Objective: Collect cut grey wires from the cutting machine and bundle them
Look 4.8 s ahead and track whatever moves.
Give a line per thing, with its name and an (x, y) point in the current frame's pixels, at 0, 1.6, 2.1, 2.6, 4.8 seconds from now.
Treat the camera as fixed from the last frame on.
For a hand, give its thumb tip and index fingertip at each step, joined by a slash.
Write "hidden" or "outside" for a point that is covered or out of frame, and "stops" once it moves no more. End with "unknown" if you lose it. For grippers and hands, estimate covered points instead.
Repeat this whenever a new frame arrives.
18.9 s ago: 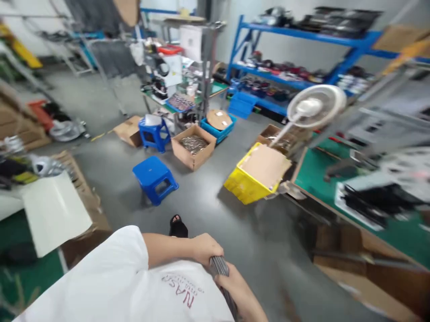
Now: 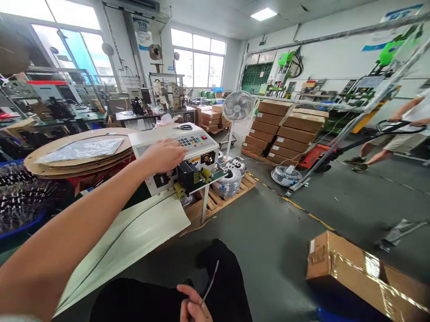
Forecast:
small bunch of cut grey wires: (205, 295) (207, 305) (199, 314) outside (185, 311)
right hand: (190, 299)/(178, 289) (243, 270)/(237, 265) (204, 287)/(198, 282) (220, 281)/(217, 271) (201, 286)/(194, 290)

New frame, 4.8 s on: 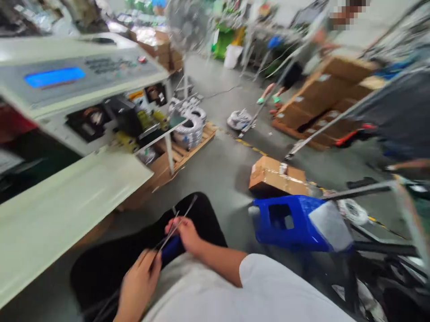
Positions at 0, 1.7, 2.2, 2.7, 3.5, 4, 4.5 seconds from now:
small bunch of cut grey wires: (165, 241) (151, 264) (166, 249) (154, 247) (149, 256) (158, 249) (161, 251)
right hand: (175, 219)/(170, 225) (166, 232)/(160, 235) (173, 224)/(166, 227) (172, 217)/(165, 219) (178, 214)/(176, 218) (176, 211)/(174, 211) (175, 213)/(173, 215)

